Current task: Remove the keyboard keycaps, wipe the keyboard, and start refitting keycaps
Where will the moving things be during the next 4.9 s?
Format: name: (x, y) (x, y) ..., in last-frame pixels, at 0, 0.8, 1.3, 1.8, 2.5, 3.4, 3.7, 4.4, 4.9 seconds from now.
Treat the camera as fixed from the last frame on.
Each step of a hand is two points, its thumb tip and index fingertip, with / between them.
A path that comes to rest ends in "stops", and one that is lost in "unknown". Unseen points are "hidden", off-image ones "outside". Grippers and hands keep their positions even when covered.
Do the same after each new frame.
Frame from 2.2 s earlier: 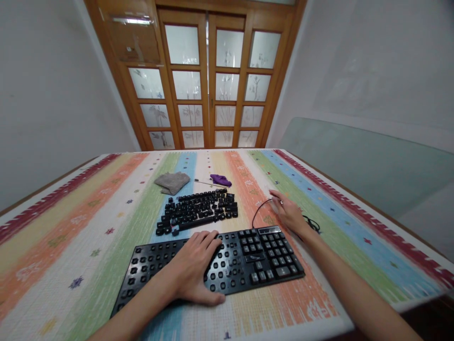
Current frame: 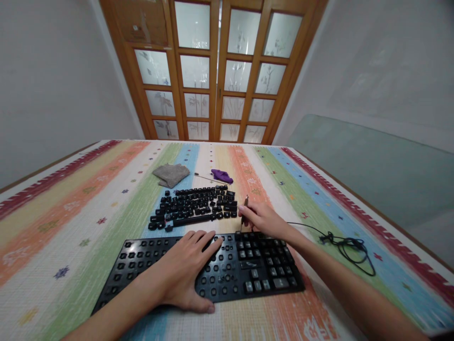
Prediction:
wire keycap puller: (244, 214) (261, 210) (264, 214) (261, 220) (253, 236) (269, 198) (268, 198) (271, 201) (270, 220)
black keycap: (238, 236) (247, 223) (244, 189) (243, 189) (243, 188) hidden hidden hidden hidden
black keycap: hidden (249, 234) (249, 234) (249, 234) hidden (255, 203) (255, 201) (250, 190) (249, 189)
left hand: (215, 316)/(224, 244) (246, 227)/(243, 226) (244, 191)/(241, 190) (241, 188)/(242, 189) (239, 190)/(240, 189) (241, 191)/(247, 190) (253, 203)/(253, 199) (248, 192)/(249, 192) (247, 190)/(248, 190)
right hand: (236, 209)/(239, 220) (264, 203)/(255, 211) (264, 205)/(261, 218) (260, 215)/(259, 227) (247, 238)/(248, 243) (267, 194)/(264, 201) (265, 196)/(261, 199) (267, 197)/(265, 206) (262, 225)/(263, 229)

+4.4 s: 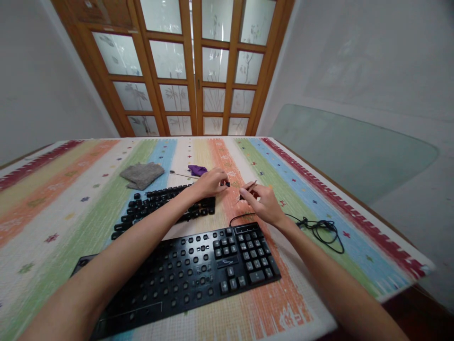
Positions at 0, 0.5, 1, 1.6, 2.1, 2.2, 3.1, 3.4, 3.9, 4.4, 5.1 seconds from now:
wire keycap puller: (245, 194) (243, 215) (240, 215) (233, 208) (241, 199) (243, 196) (248, 190) (240, 205) (237, 214) (234, 221) (228, 214)
black keycap: (228, 231) (228, 231) (228, 231) (229, 224) (230, 217) (231, 211) (233, 185) stops
left hand: (225, 187)/(227, 186) (226, 184)/(227, 184) (224, 184)/(225, 183) (226, 184)/(228, 185) (222, 183)/(228, 179) (221, 187)/(228, 185) (231, 187)/(232, 186) (232, 184)/(231, 185) (228, 186)/(230, 182) (213, 216)/(214, 217) (206, 238)/(208, 240)
right hand: (240, 191)/(240, 200) (234, 221)/(236, 225) (233, 217)/(237, 223) (224, 215)/(229, 223) (237, 191)/(236, 202) (241, 188)/(239, 198) (244, 183)/(245, 194) (236, 199)/(237, 209) (226, 224)/(229, 232) (222, 233)/(225, 234) (221, 207)/(224, 218)

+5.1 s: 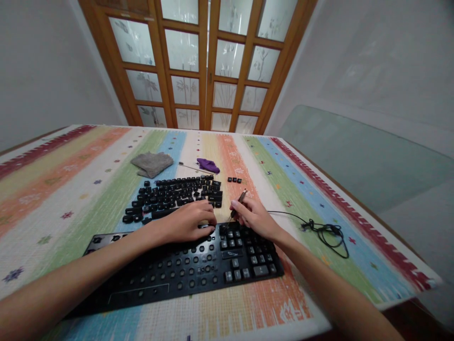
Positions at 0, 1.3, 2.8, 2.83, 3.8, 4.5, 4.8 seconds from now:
wire keycap puller: (237, 207) (249, 213) (235, 233) (235, 234) (246, 205) (250, 198) (253, 199)
black keycap: hidden hidden hidden hidden (235, 220) (237, 207) (238, 197)
left hand: (213, 229)/(215, 231) (229, 184)/(229, 185) (222, 224)/(219, 230) (222, 224)/(219, 230) (233, 223)/(232, 221) (235, 209)/(236, 209) (234, 197)/(233, 198)
right hand: (231, 200)/(232, 212) (238, 220)/(239, 223) (227, 243)/(233, 245) (227, 239)/(232, 242) (241, 201)/(242, 212) (246, 193)/(246, 205) (246, 194)/(248, 205)

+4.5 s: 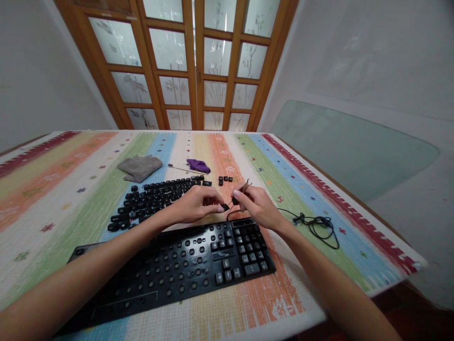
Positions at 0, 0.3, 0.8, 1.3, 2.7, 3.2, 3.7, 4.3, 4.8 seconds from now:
wire keycap puller: (238, 197) (241, 198) (243, 208) (243, 208) (247, 185) (248, 186) (250, 185) (254, 181) (254, 181)
black keycap: (226, 207) (227, 196) hidden hidden hidden hidden hidden hidden hidden
black keycap: (228, 233) (228, 233) hidden hidden (235, 187) (234, 184) (235, 185) (231, 182) (232, 181)
left hand: (223, 209)/(225, 209) (224, 196)/(223, 198) (228, 186)/(226, 189) (227, 183)/(226, 185) (229, 184)/(229, 183) (233, 187)/(232, 187) (234, 187)/(234, 187) (231, 184)/(229, 183) (231, 182)/(230, 181)
right hand: (233, 192)/(235, 204) (233, 193)/(237, 204) (233, 219)/(239, 226) (232, 218)/(233, 223) (239, 185)/(237, 185) (240, 183)/(238, 184) (242, 182)/(240, 183) (248, 179)/(247, 181) (248, 178)/(247, 181)

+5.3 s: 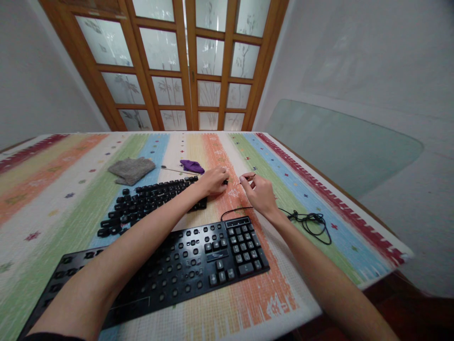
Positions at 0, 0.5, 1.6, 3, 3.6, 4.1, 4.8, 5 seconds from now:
wire keycap puller: (248, 180) (244, 180) (211, 250) (233, 225) (222, 221) (223, 216) stops
black keycap: (209, 247) (209, 247) hidden (210, 195) (211, 187) hidden hidden hidden
left hand: (224, 184)/(225, 184) (214, 188)/(216, 186) (188, 262)/(197, 252) (210, 199)/(209, 197) (210, 190)/(212, 189) stops
right hand: (241, 177)/(240, 181) (238, 180)/(237, 184) (201, 257)/(202, 257) (225, 229)/(232, 243) (211, 228)/(216, 237) (212, 224)/(220, 235) (214, 221)/(221, 233) (214, 221)/(218, 232)

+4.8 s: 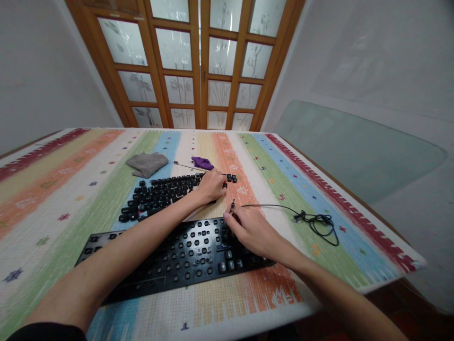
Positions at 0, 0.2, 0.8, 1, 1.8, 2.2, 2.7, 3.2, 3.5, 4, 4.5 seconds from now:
wire keycap puller: (231, 209) (231, 209) (229, 214) (219, 226) (229, 198) (241, 203) (249, 216) (236, 203) (247, 189) (250, 185) (249, 185)
black keycap: hidden hidden hidden hidden hidden (226, 214) (225, 182) (218, 180) (225, 183) (228, 185) (231, 186)
black keycap: hidden hidden hidden hidden hidden hidden hidden hidden (235, 204) (239, 186) (238, 185)
left hand: (224, 186)/(224, 186) (223, 186)/(224, 186) (215, 225)/(218, 225) (214, 227)/(216, 229) (219, 230)/(220, 221) (224, 218)/(223, 214) (229, 185)/(228, 185) (221, 182)/(221, 181) (226, 187)/(226, 186) (231, 185)/(231, 186) (227, 186)/(228, 186)
right hand: (225, 214)/(230, 226) (225, 214)/(228, 225) (221, 219)/(223, 227) (214, 231)/(218, 238) (222, 195)/(227, 206) (236, 201)/(240, 214) (243, 218)/(241, 226) (228, 207)/(234, 221) (241, 182)/(241, 192) (244, 184)/(240, 184) (243, 185)/(238, 184)

